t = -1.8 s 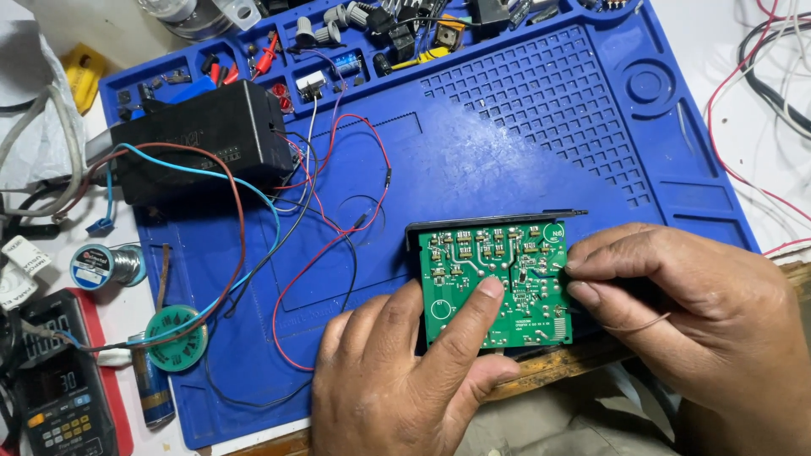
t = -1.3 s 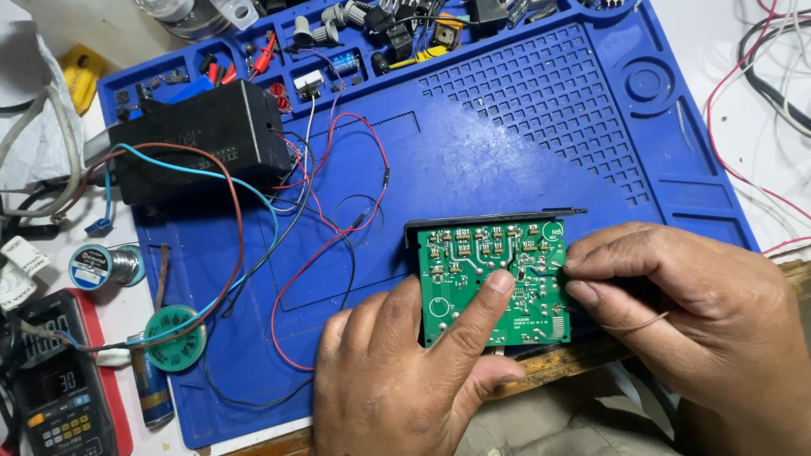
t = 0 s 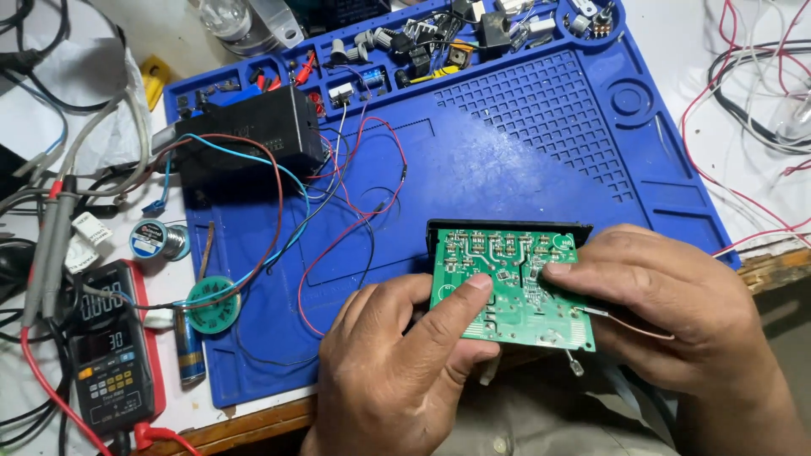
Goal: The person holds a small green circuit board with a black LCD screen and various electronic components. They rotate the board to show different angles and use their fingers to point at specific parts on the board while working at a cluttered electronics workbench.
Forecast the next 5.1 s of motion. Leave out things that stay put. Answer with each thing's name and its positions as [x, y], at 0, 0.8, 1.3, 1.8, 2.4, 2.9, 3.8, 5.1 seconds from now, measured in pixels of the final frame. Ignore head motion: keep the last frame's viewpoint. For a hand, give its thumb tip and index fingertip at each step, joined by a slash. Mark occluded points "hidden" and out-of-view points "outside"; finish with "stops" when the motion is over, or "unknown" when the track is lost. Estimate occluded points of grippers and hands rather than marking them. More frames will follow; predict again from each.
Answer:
green circuit board with black LCD screen: [509, 284] [510, 252] [511, 253] [511, 254] [512, 255] [514, 255] [509, 260] [504, 226]
left hand: [492, 339]/[478, 282] [464, 283]/[431, 232] [543, 319]/[518, 265] [548, 317]/[519, 268] [540, 317]/[518, 268] [527, 311]/[520, 269] [460, 310]/[504, 265] [505, 274]/[486, 227]
right hand: [580, 319]/[555, 271] [569, 231]/[573, 262] [567, 235]/[566, 253] [569, 235]/[558, 252] [549, 268]/[568, 253] [554, 261]/[570, 252] [639, 266]/[661, 193] [590, 274]/[590, 183]

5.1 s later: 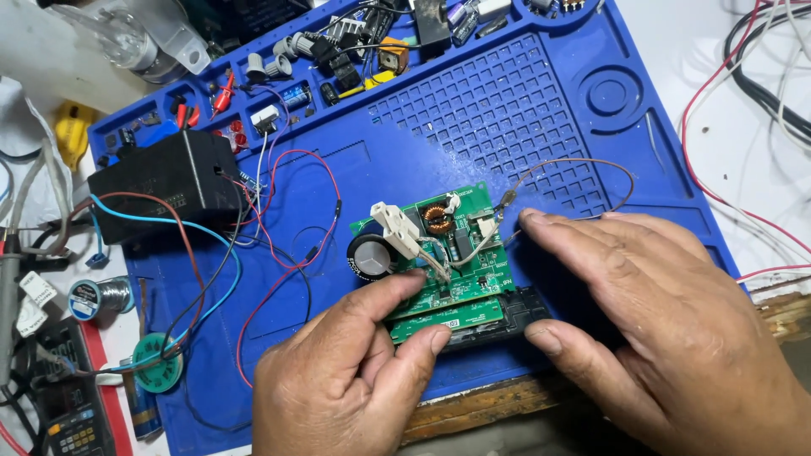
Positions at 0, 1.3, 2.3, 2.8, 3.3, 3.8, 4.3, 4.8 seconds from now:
green circuit board with black LCD screen: [441, 272] [443, 293] [406, 373] [417, 387] [421, 391] [420, 384] stops
left hand: [443, 329]/[416, 277] [414, 390]/[386, 376] [315, 346]/[355, 330] [323, 326]/[357, 375] [340, 316]/[369, 360] [345, 313]/[388, 340] stops
right hand: [537, 335]/[536, 223] [546, 313]/[528, 248] [541, 406]/[532, 371] [532, 374]/[516, 359] [525, 362]/[514, 348] [526, 354]/[511, 340] [527, 352]/[514, 345] [527, 354]/[515, 346]

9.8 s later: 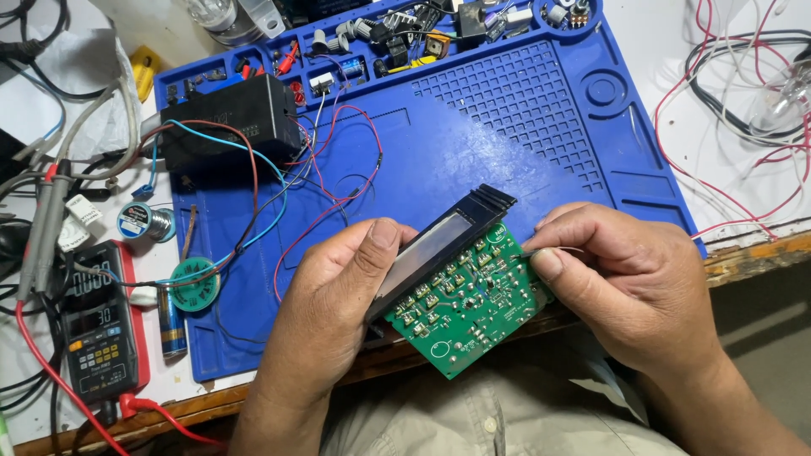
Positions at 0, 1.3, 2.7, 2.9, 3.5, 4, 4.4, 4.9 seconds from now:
green circuit board with black LCD screen: [455, 284] [445, 266] [442, 261] [437, 253] [442, 253] stops
left hand: [391, 225]/[425, 254] [440, 322]/[419, 243] [411, 286]/[422, 282] [370, 271]/[419, 275] [395, 268]/[418, 277] [446, 318]/[415, 274] stops
right hand: [540, 257]/[530, 258] [539, 269]/[535, 256] [508, 308]/[517, 294] [551, 320]/[549, 302] [557, 322]/[557, 310] [572, 329]/[568, 311] stops

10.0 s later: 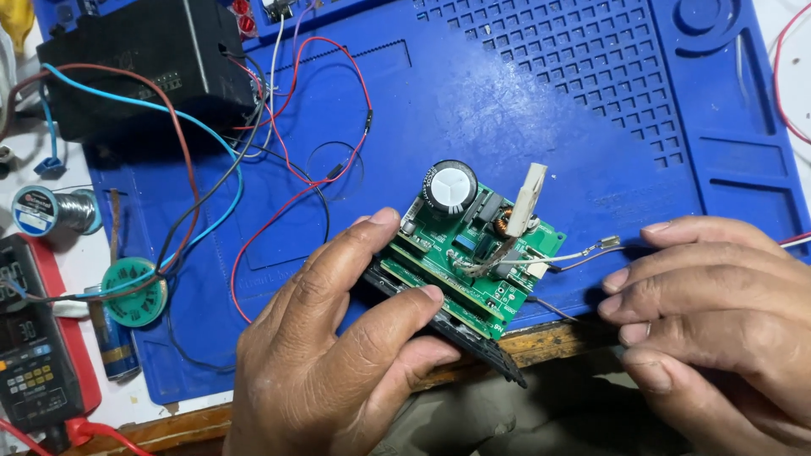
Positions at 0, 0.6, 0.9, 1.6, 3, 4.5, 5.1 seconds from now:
green circuit board with black LCD screen: [465, 265] [466, 264] [465, 264] [468, 235] [517, 143] [541, 166] [541, 166]
left hand: [462, 339]/[426, 294] [471, 347]/[424, 293] [477, 377]/[428, 297] [512, 360]/[448, 279] [440, 298]/[423, 207] [473, 363]/[462, 360] [477, 362]/[475, 312]
right hand: [636, 359]/[631, 344] [635, 363]/[626, 344] [633, 362]/[628, 343] [574, 364]/[586, 333] outside [536, 337]/[544, 325] [568, 341]/[563, 314]

